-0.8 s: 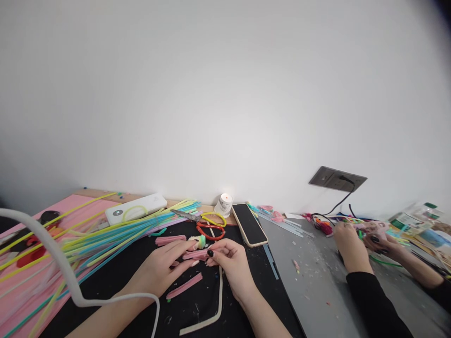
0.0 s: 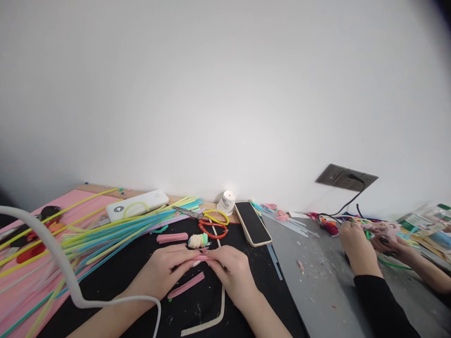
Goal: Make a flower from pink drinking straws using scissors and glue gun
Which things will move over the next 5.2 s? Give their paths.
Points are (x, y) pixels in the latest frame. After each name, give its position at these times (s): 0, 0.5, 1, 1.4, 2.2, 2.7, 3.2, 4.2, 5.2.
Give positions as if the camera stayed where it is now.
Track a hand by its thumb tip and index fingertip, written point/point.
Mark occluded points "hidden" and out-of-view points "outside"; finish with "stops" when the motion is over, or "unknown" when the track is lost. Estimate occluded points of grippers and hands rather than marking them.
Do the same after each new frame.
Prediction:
right hand: (208, 260)/(203, 258) (208, 260)/(201, 257) (209, 260)/(200, 255) (209, 260)/(203, 256) (210, 257)/(202, 256) (212, 256)/(207, 255) (213, 252)/(211, 251) (205, 264)/(198, 260) (209, 259)/(202, 259)

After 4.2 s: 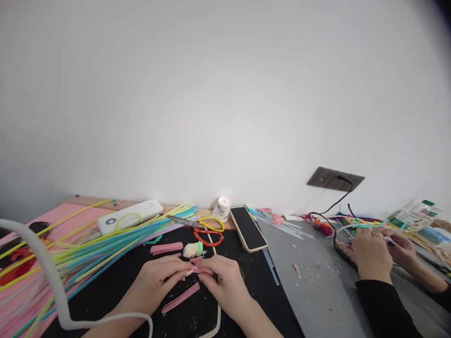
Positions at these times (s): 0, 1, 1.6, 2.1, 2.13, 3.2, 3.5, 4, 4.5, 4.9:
left hand: (187, 269)/(194, 270) (184, 263)/(189, 266) (183, 261)/(187, 266) (182, 262)/(188, 265) (183, 262)/(188, 265) (184, 264)/(192, 270) (183, 264)/(191, 269) (185, 267)/(196, 262) (191, 265)/(198, 271) (185, 263)/(196, 262)
right hand: (199, 273)/(192, 269) (203, 268)/(196, 267) (207, 261)/(207, 270) (204, 268)/(199, 261) (205, 266)/(199, 262) (206, 260)/(206, 268) (208, 254)/(211, 269) (208, 259)/(205, 272) (202, 264)/(197, 265) (203, 260)/(203, 259)

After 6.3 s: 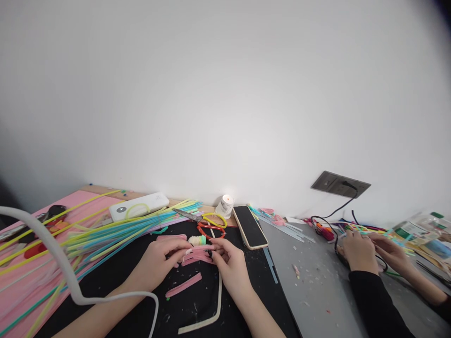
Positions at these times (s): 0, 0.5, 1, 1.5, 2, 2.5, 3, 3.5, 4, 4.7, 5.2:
left hand: (186, 248)/(193, 251) (188, 252)/(195, 256) (185, 250)/(192, 252) (187, 250)/(193, 253) (192, 252)/(195, 255) (194, 257)/(201, 257) (198, 264)/(201, 272) (195, 259)/(199, 263) (196, 256)/(196, 266) (194, 259)/(194, 270) (197, 264)/(195, 274)
right hand: (213, 253)/(209, 244) (215, 252)/(215, 261) (212, 254)/(208, 248) (210, 254)/(209, 247) (210, 251)/(209, 249) (215, 248)/(215, 260) (204, 264)/(199, 264) (202, 261)/(203, 255) (202, 258)/(201, 261) (204, 261)/(202, 264) (201, 263)/(201, 264)

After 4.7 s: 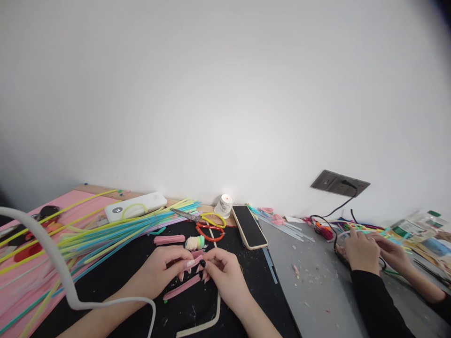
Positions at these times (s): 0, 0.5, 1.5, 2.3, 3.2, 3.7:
left hand: (192, 261)/(192, 272) (195, 266)/(193, 277) (192, 254)/(190, 267) (189, 258)/(171, 271) (190, 284)/(183, 288) (194, 258)/(190, 262)
right hand: (202, 263)/(200, 266) (199, 265)/(200, 266) (210, 252)/(212, 263) (211, 254)/(219, 270) (218, 249)/(214, 258) (206, 261)/(204, 272)

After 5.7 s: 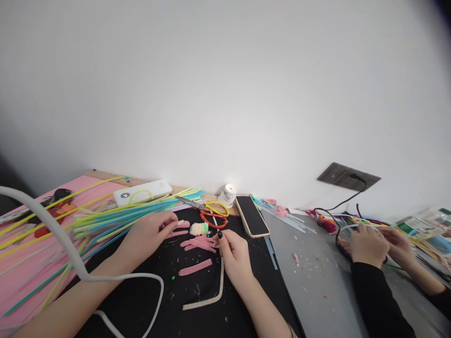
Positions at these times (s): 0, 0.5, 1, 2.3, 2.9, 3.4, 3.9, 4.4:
small stack of pink fuzzy stems: (177, 224) hidden hidden (180, 232) (185, 240) (186, 239) (178, 227) (179, 229)
right hand: (222, 234)/(213, 245) (222, 234)/(214, 246) (222, 234)/(214, 248) (213, 241)/(210, 241) (210, 243)/(209, 237) (210, 240)/(212, 234) (217, 234)/(218, 231) (215, 236)/(216, 232)

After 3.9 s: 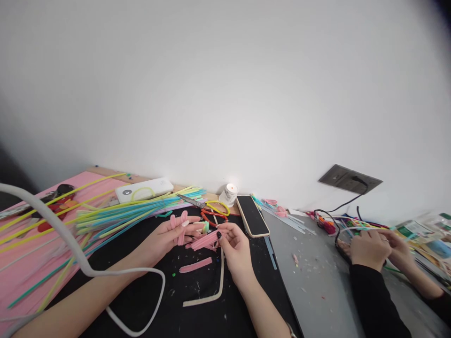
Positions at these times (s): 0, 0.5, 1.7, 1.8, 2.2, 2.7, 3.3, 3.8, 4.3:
bunch of short pink fuzzy stems: (204, 241) (203, 245) (206, 245) (205, 249) (203, 247) (207, 251) (208, 252) (207, 250) (205, 248)
small stack of pink fuzzy stems: (180, 224) (181, 226) (188, 234) (188, 235) (187, 231) (185, 233) (185, 232) (183, 229) (180, 232)
left hand: (191, 219)/(200, 219) (195, 225)/(199, 233) (200, 237)/(201, 243) (199, 236)/(199, 246) (197, 234)/(196, 238) (197, 237)/(196, 242) (199, 238)/(196, 240) (196, 231)/(197, 237) (188, 227)/(188, 211)
right hand: (218, 233)/(219, 230) (216, 234)/(217, 231) (213, 237)/(217, 236) (213, 238)/(217, 235) (210, 241)/(217, 238) (211, 238)/(212, 242) (210, 237)/(212, 242) (208, 240)/(207, 244) (215, 234)/(216, 236)

